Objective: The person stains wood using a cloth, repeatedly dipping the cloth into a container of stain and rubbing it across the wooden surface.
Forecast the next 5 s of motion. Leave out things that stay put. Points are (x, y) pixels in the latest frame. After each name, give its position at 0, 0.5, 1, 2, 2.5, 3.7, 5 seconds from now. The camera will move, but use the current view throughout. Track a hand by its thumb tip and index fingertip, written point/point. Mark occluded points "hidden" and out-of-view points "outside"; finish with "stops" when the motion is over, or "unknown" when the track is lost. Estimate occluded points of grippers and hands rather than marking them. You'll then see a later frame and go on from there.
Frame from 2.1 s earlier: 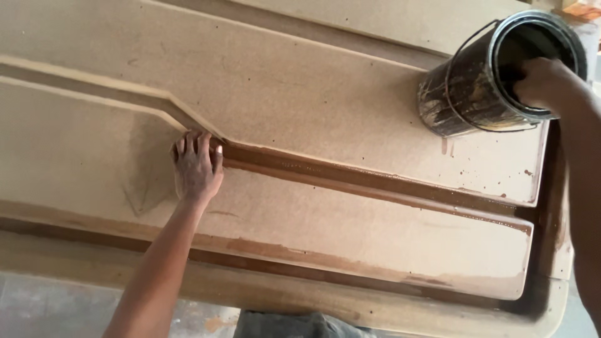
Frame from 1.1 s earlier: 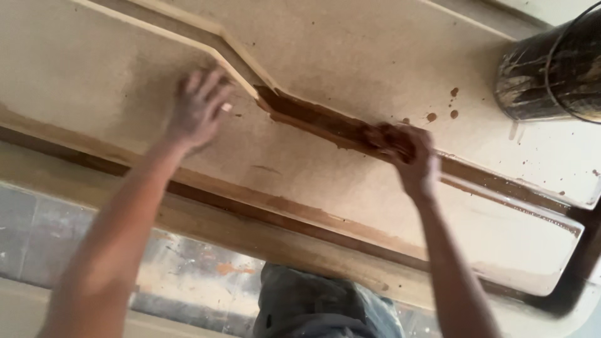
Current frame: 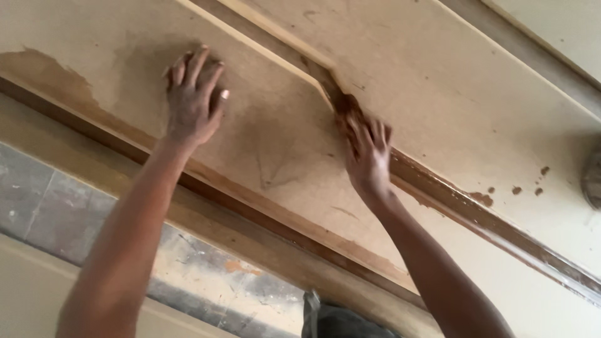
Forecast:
stain-soaked brown cloth: (349, 110) (278, 47) (343, 95) (368, 144) (392, 169) outside (348, 107)
left hand: (226, 91)/(219, 63) (219, 89)/(211, 61) (215, 81)/(207, 55) (209, 82)/(200, 61) (206, 77)/(205, 63) (381, 249)/(392, 237) (216, 109)/(219, 91)
right hand: (348, 136)/(350, 113) (317, 79)/(285, 61) (347, 117)/(334, 97) (372, 159)/(353, 135) (397, 191)/(383, 171) outside (338, 136)/(334, 108)

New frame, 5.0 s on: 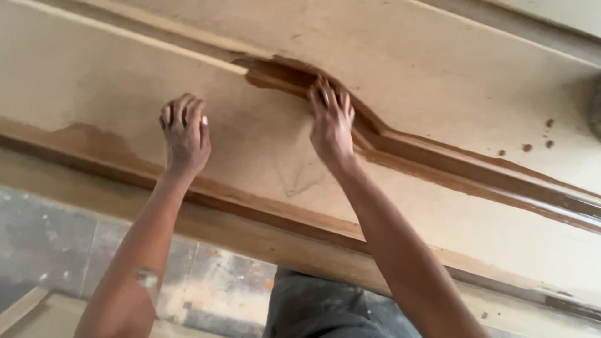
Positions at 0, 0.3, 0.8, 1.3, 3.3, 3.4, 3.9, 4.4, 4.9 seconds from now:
stain-soaked brown cloth: (326, 91) (292, 75) (225, 31) (226, 40) (94, 11) (158, 19) (167, 23) (126, 16) (110, 6)
left hand: (204, 121)/(203, 104) (122, 89)/(110, 71) (121, 63)/(112, 54) (152, 82)/(138, 62) (108, 63)/(82, 51) (106, 64)/(82, 53) (103, 61)/(71, 46) (101, 67)/(67, 52) (108, 69)/(79, 53)
right hand: (324, 121)/(313, 95) (289, 104)/(286, 77) (217, 41)/(216, 22) (250, 64)/(208, 43) (119, 25)/outside (168, 54)/(155, 27) (183, 54)/(164, 51) (129, 39)/(108, 18) (112, 21)/(92, 6)

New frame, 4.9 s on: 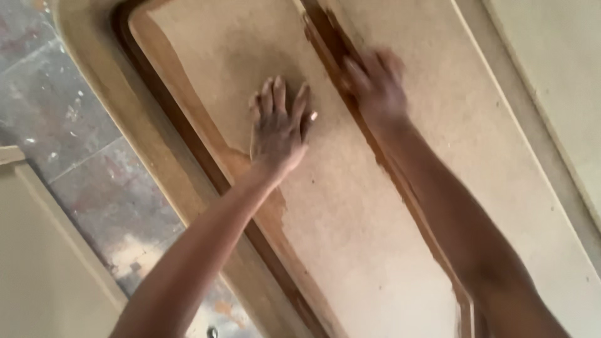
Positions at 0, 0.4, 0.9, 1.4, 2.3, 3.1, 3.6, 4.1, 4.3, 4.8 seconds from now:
stain-soaked brown cloth: (362, 70) (358, 71) (455, 322) outside outside outside outside (366, 103) (369, 83) (374, 99)
left hand: (314, 113)/(304, 83) (310, 113)/(301, 86) (294, 114)/(285, 88) outside outside outside (366, 219)/(380, 208) (270, 78)/(274, 43) (281, 61)/(287, 26) (276, 72)/(277, 41)
right hand: (349, 77)/(350, 60) (357, 100)/(347, 67) (434, 321)/(451, 303) outside outside unknown

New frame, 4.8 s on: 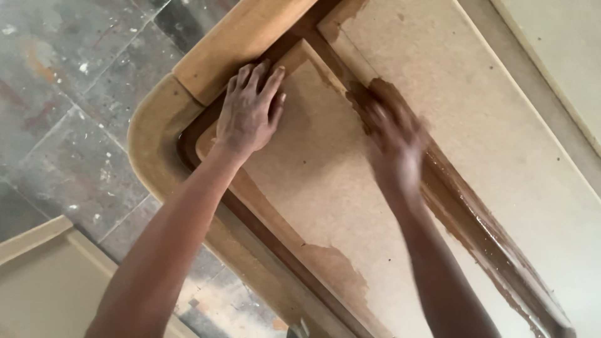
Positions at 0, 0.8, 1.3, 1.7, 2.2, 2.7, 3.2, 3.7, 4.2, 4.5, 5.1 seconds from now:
stain-soaked brown cloth: (377, 103) (330, 50) (343, 76) (299, 37) (420, 157) (363, 103) (313, 19) (313, 18) (363, 104) (486, 263) (447, 232)
left hand: (281, 97)/(277, 68) (274, 94)/(270, 72) (273, 95)/(268, 72) (273, 94)/(266, 72) (273, 93)/(268, 71) (272, 97)/(264, 75) (261, 100)/(261, 71) (248, 93)/(252, 62) (252, 78)/(251, 63) (254, 66)/(245, 49) (296, 103)/(311, 78)
right hand: (371, 145)/(380, 115) (321, 75)/(321, 44) (347, 106)/(333, 74) (306, 51)/(299, 14) (425, 179)/(405, 153) (350, 116)/(345, 95) (308, 34)/(297, 2) (317, 33)/(309, 1) (359, 136)/(354, 101) (475, 292)/(481, 256) (432, 264)/(443, 232)

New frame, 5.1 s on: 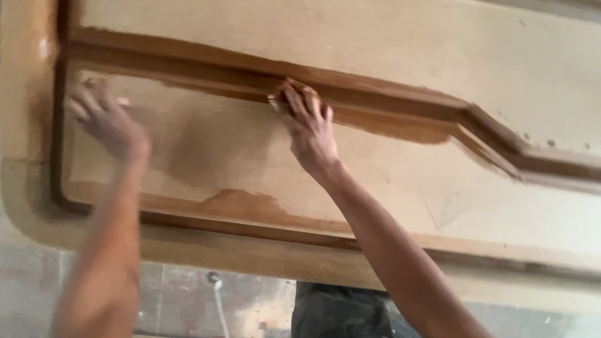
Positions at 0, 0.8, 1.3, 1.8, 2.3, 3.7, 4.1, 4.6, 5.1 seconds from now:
stain-soaked brown cloth: (289, 95) outside outside outside outside outside (543, 240) outside outside
left hand: (124, 109)/(103, 83) (505, 225)/(520, 209) (529, 232)/(535, 214) (543, 230)/(551, 214) (534, 224)/(542, 208) (530, 206)/(528, 193) (485, 210)/(480, 195) (436, 217)/(430, 205) (396, 228)/(391, 215)
right hand: (312, 129)/(282, 98) outside outside outside outside outside (546, 266)/(534, 232) outside (581, 264)/outside

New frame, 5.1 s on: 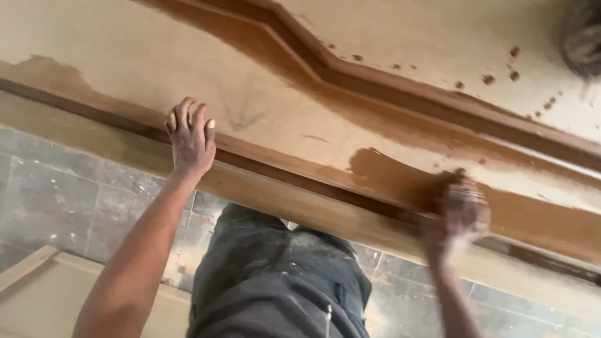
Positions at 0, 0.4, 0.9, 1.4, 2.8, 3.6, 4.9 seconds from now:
stain-soaked brown cloth: (455, 191) (189, 106) (8, 41) (6, 44) (588, 208) (183, 77) (412, 130)
left hand: (212, 123)/(206, 107) (42, 69)/(27, 53) outside outside (290, 101)/(295, 84) (27, 53)/(10, 36) (111, 25)/(99, 4)
right hand: (418, 203)/(447, 187) (195, 141)/(171, 104) (5, 73)/outside (19, 79)/outside (582, 212)/(595, 190) (185, 105)/(168, 70) (404, 143)/(410, 115)

